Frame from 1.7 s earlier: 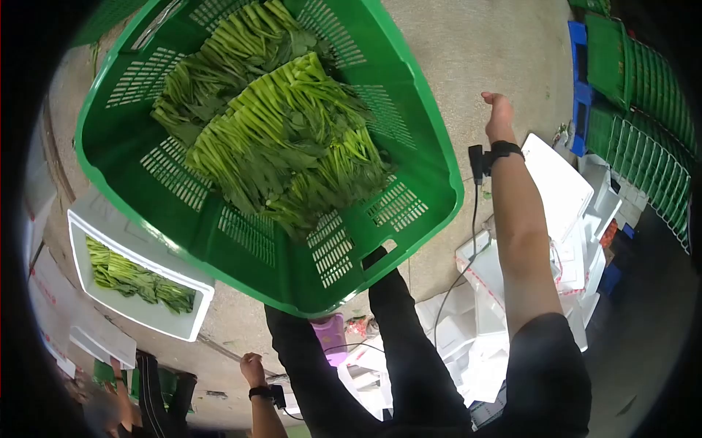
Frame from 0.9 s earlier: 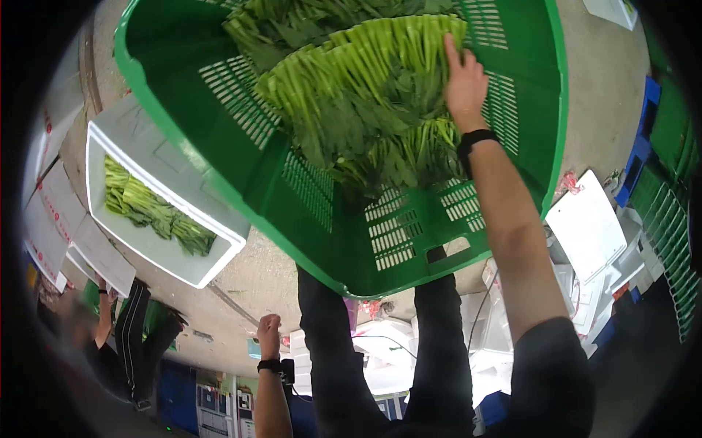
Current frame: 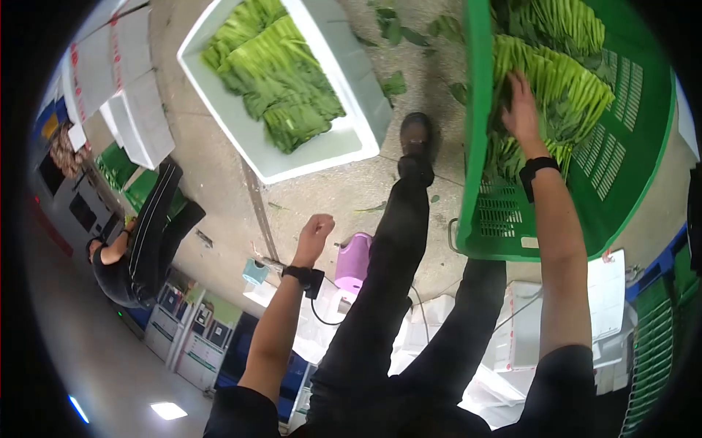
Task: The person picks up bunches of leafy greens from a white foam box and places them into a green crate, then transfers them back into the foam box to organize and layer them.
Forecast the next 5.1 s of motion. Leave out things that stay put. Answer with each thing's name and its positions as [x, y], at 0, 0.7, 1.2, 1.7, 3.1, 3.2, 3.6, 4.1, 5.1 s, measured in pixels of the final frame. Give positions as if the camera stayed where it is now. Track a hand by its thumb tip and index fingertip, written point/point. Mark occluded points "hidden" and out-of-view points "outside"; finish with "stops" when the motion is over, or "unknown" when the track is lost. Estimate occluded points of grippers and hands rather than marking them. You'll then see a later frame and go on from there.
small handful of leafy stalks: hidden hidden hidden hidden [209, 74] [209, 74] [221, 69] [211, 96] [162, 99]
left hand: [329, 222]/[329, 220] [232, 252]/[231, 243] [223, 186]/[223, 177] [236, 99]/[231, 95] [217, 117]/[216, 117] stops
right hand: [507, 100]/[509, 73] [367, 185]/[373, 166] [300, 78]/[312, 66] [294, 53]/[301, 43] outside [190, 26]/[191, 13] [220, 47]/[230, 34] [215, 80]/[223, 71] [163, 65]/[170, 58]

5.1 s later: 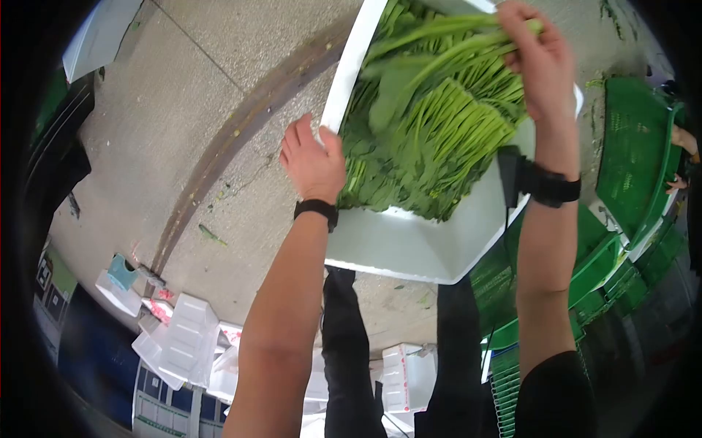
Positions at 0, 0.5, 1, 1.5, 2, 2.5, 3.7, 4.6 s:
large bunch of leafy greens: [437, 137] [437, 137] [437, 137] [437, 137] [421, 120] [427, 118] [451, 129] [431, 129]
small handful of leafy stalks: [444, 55] [544, 27] [408, 124] hidden hidden hidden hidden hidden
left hand: [326, 130]/[306, 115] [322, 128]/[306, 113] [322, 128]/[306, 114] [324, 128]/[306, 113] [497, 199]/[512, 174] [512, 135]/[516, 117] [491, 148]/[504, 122] [412, 121]/[382, 99]
right hand: [499, 15]/[495, 17] [556, 21]/[555, 18] [423, 95]/[424, 85] [463, 132]/[482, 131] [463, 163]/[493, 160] [461, 165]/[494, 156] [463, 159]/[481, 146] [471, 156]/[461, 148]

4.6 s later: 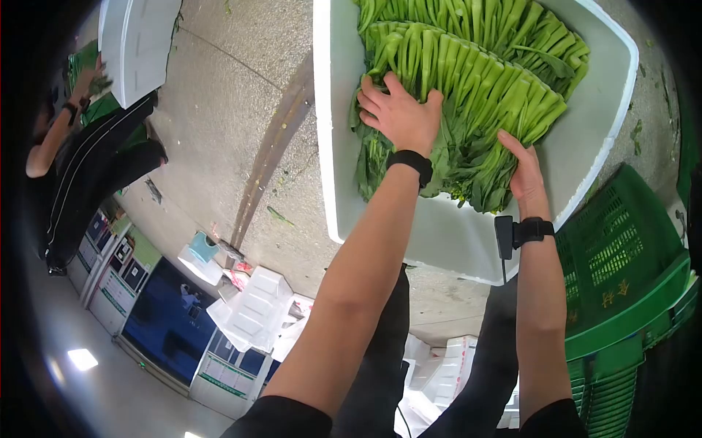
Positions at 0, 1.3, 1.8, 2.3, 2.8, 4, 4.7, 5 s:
thick stalk with round leaf: hidden hidden hidden hidden hidden [366, 6] [413, 101] [361, 95]
left hand: [429, 97]/[387, 78] [438, 97]/[399, 85] [441, 100]/[400, 78] [443, 98]/[400, 70] [435, 85]/[380, 63] [398, 0]/outside [354, 88]/[271, 2] [418, 82]/[372, 63]

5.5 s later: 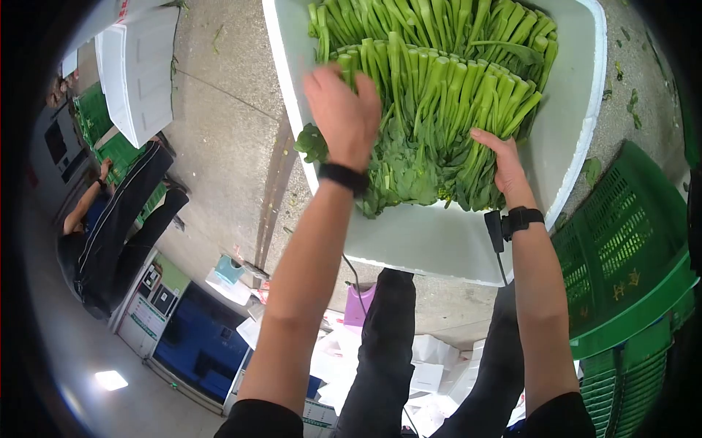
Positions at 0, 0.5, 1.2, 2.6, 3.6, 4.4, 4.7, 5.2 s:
large bunch of leafy greens: [430, 115] [431, 116] [436, 119] [467, 424] outside [571, 364] [576, 343] [584, 311]
left hand: [363, 79]/[330, 67] [403, 107]/[358, 107] [400, 109]/[393, 99] outside outside [553, 391]/[557, 378] [573, 363]/[571, 349] [580, 326]/[577, 313]
right hand: [475, 132]/[476, 119] [483, 138]/[482, 127] [497, 146]/[487, 136] outside/[493, 432] outside [573, 377]/[578, 355] [579, 353]/[578, 334] [587, 323]/[589, 304]

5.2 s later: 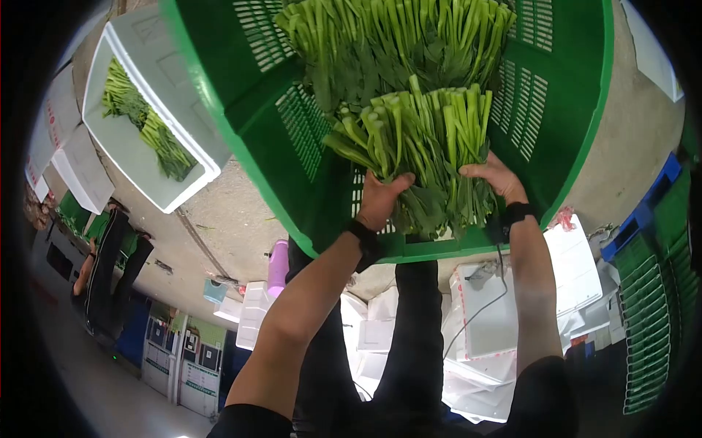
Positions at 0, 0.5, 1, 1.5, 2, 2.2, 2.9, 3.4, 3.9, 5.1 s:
large bunch of leafy greens: [426, 151] [423, 135] [423, 133] [416, 127] [413, 128] [413, 128] [395, 133] [400, 129] [407, 129] [415, 122]
left hand: [413, 175]/[403, 158] [385, 146]/[365, 127] [418, 162]/[393, 127] [391, 157]/[342, 142] [366, 167]/[352, 155] [361, 160]/[355, 159] [349, 175]/[354, 175] [364, 175]/[350, 166] [377, 156]/[369, 135] [413, 167]/[424, 156]
right hand: [461, 170]/[458, 142] [464, 138]/[490, 124] [446, 148]/[463, 125] [456, 135]/[489, 109] [364, 143]/[402, 96] [370, 143]/[404, 95] [378, 140]/[407, 91] [363, 141]/[406, 96] [388, 161]/[398, 117] [466, 157]/[484, 139]

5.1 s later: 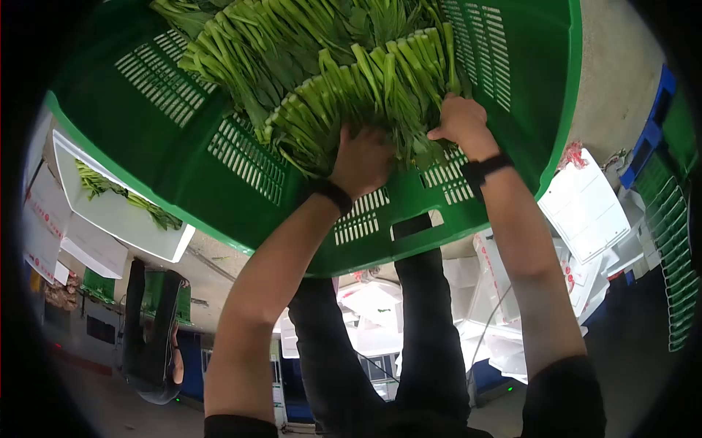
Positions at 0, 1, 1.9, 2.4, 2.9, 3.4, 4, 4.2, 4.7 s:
large bunch of leafy greens: [367, 104] [342, 110] [335, 157] [335, 157] hidden hidden hidden hidden hidden
left hand: [378, 156]/[387, 139] [379, 143]/[394, 110] [193, 331]/[190, 323] [169, 307]/[164, 299] [149, 264]/[150, 256] [167, 207]/[168, 208] [140, 214]/[135, 208] [148, 196]/[148, 194] [146, 198]/[140, 208]
right hand: [437, 124]/[452, 98] [392, 6]/outside [249, 303]/[255, 282] [168, 280]/[176, 268] [139, 174]/[148, 171] [138, 164]/[143, 161] [141, 173]/[143, 154] [140, 187]/[138, 175] [155, 159]/[157, 130]

